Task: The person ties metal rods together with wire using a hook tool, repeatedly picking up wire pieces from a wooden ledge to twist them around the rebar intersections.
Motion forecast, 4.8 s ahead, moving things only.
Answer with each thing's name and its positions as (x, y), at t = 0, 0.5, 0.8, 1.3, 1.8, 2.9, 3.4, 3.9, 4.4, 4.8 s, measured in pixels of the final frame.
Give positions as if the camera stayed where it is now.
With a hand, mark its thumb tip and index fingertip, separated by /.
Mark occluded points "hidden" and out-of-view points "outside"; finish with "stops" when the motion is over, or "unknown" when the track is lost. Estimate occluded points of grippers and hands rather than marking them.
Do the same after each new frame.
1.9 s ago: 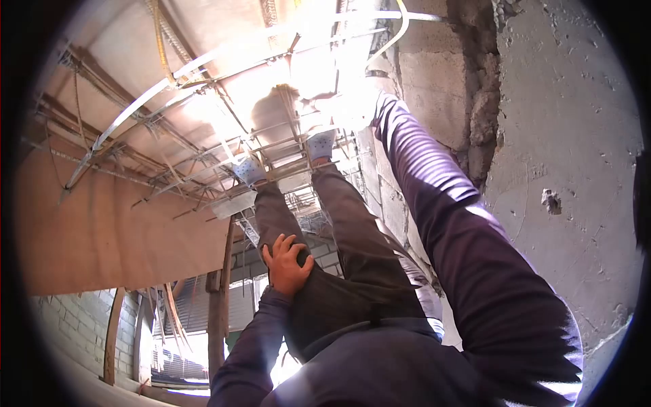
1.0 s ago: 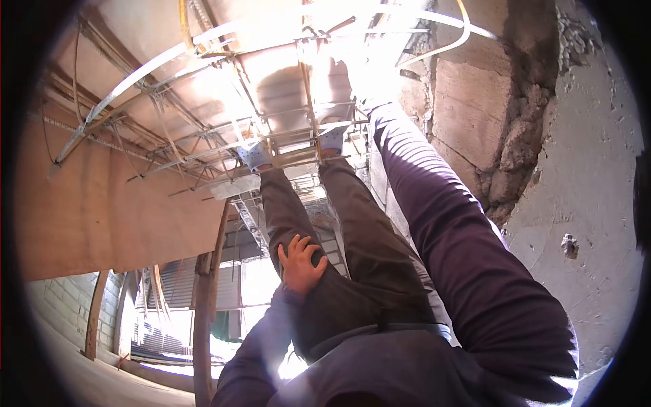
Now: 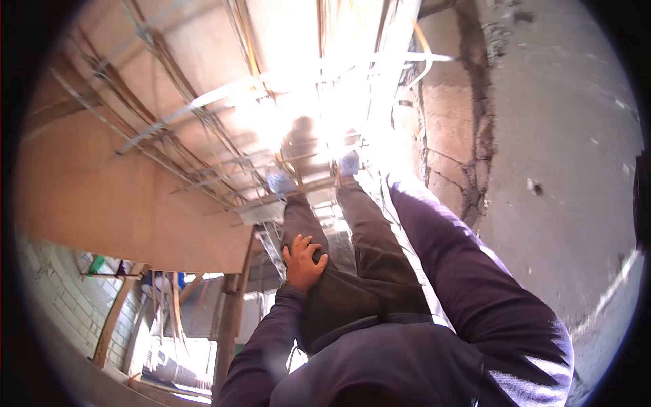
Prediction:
metal hook tool: hidden (438, 262) (452, 265) (437, 221) (448, 100) outside outside outside (403, 31) (339, 2)
right hand: (367, 146)/(377, 148) (439, 278)/(443, 279) (444, 285)/(452, 290) (431, 240)/(429, 253) (447, 121)/(447, 145) outside/(361, 2) outside outside (403, 53)/(402, 58) (331, 31)/(337, 33)

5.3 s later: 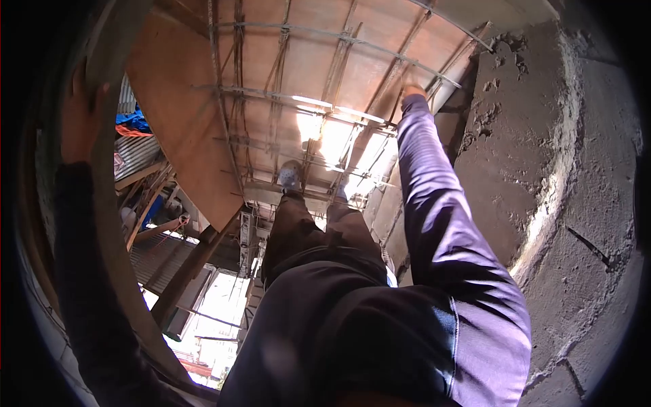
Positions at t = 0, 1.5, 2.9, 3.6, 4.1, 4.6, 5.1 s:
metal hook tool: (409, 77) (420, 81) (407, 119) (404, 181) (396, 195) (395, 240) (399, 230)
left hand: (100, 79)/(84, 56) (98, 80)/(81, 58) (97, 88)/(76, 68) unknown
right hand: (401, 87)/(402, 89) (409, 85)/(409, 91) (396, 128)/(398, 123) (395, 196)/(398, 197) (389, 212)/(392, 214) (384, 248)/(387, 251) (388, 241)/(390, 242)

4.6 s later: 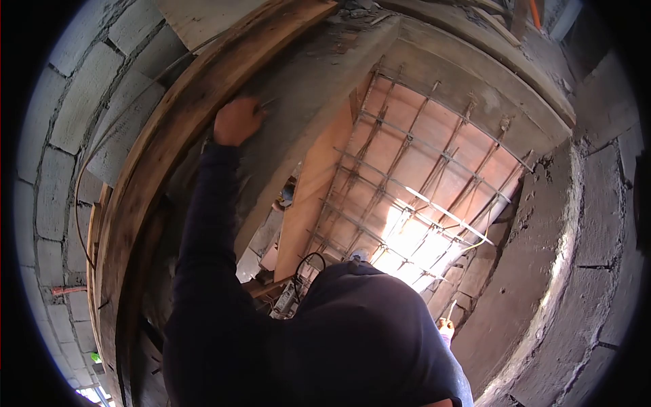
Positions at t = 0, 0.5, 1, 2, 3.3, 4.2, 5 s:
metal hook tool: (451, 310) (455, 303) (456, 298) (479, 294) (503, 333) (525, 290) (529, 291)
bent piece of tie wire: hidden hidden (218, 89) (428, 183) (449, 199) (445, 253) (441, 263)
left hand: (263, 111)/(255, 109) (247, 103)/(247, 100) (219, 78)/(214, 76) (422, 188)/(423, 188) (445, 205)/(451, 196) (441, 259)/(447, 246) (437, 270)/(446, 252)
right hand: (441, 317)/(443, 319) (445, 312)/(447, 311) (448, 307)/(449, 308) (465, 304)/(464, 303) (489, 335)/(487, 336) (509, 300)/(510, 297) (513, 299)/(515, 295)

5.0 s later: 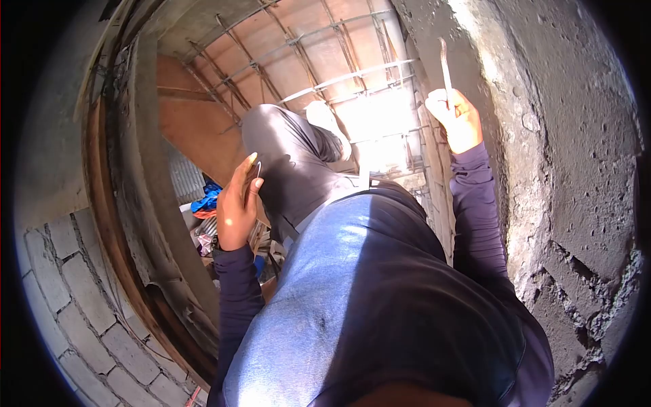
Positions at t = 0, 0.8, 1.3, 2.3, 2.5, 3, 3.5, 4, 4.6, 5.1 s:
metal hook tool: (447, 77) (434, 75) (411, 63) hidden hidden outside hidden hidden (363, 36) (343, 34)
bent piece of tie wire: (257, 170) (330, 138) (380, 81) hidden hidden (359, 5) (331, 1) outside outside outside
left hand: (260, 179)/(251, 157) (319, 149)/(324, 114) (383, 86)/(380, 75) outside outside (349, 12)/(355, 10) (338, 5)/(348, 5) outside outside outside
right hand: (431, 106)/(432, 99) (424, 115)/(423, 111) (392, 80)/(393, 80) outside outside outside/(369, 8) (358, 14)/(353, 15) (359, 5)/(358, 11) (364, 41)/(367, 41) (343, 41)/(346, 39)

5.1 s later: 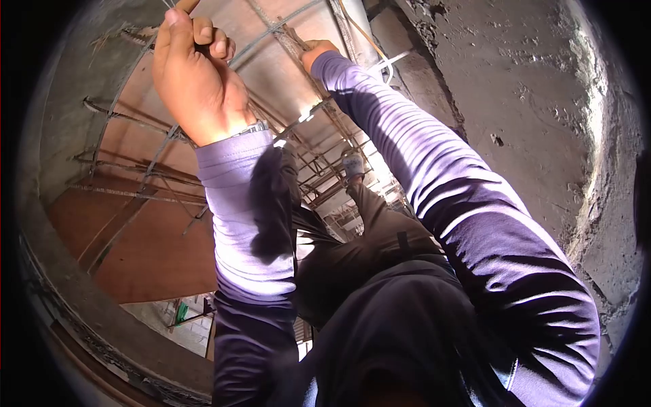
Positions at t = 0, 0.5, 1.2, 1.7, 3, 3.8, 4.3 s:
bent piece of tie wire: (170, 4) outside outside (279, 18) (282, 24) (279, 24) (285, 22)
left hand: (178, 11)/outside (206, 8)/(227, 1) (245, 4)/(262, 3) (273, 26)/(283, 26) (281, 28)/(288, 27) stops

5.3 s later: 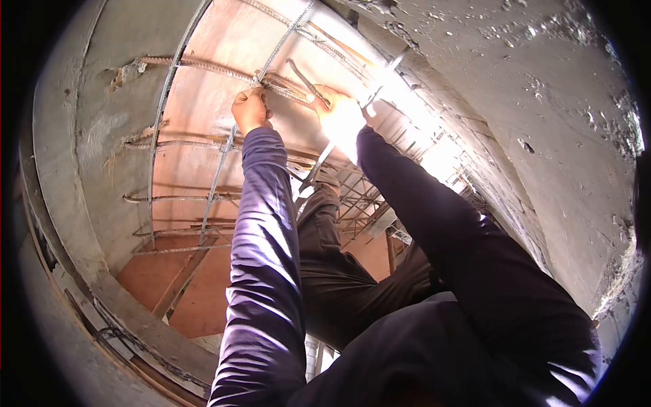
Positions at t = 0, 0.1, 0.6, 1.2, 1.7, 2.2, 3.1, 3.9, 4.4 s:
metal hook tool: (307, 83) (299, 87) (283, 94) (283, 95) (286, 92) (283, 86) (283, 103) (324, 88) (282, 102)
left hand: (260, 86)/(259, 92) (260, 85)/(258, 92) (256, 90)/(256, 97) (264, 96)/(267, 100) (272, 93)/(276, 94) (275, 87)/(280, 85) (259, 91)/(273, 82) (269, 111)/(288, 110) (386, 137)/(379, 130)
right hand: (313, 100)/(315, 95) (310, 101)/(314, 91) (292, 107)/(294, 106) (303, 95)/(291, 105) (301, 94)/(295, 104) (300, 98)/(303, 96) (296, 123)/(316, 117) (354, 99)/(351, 104) (291, 106)/(306, 119)

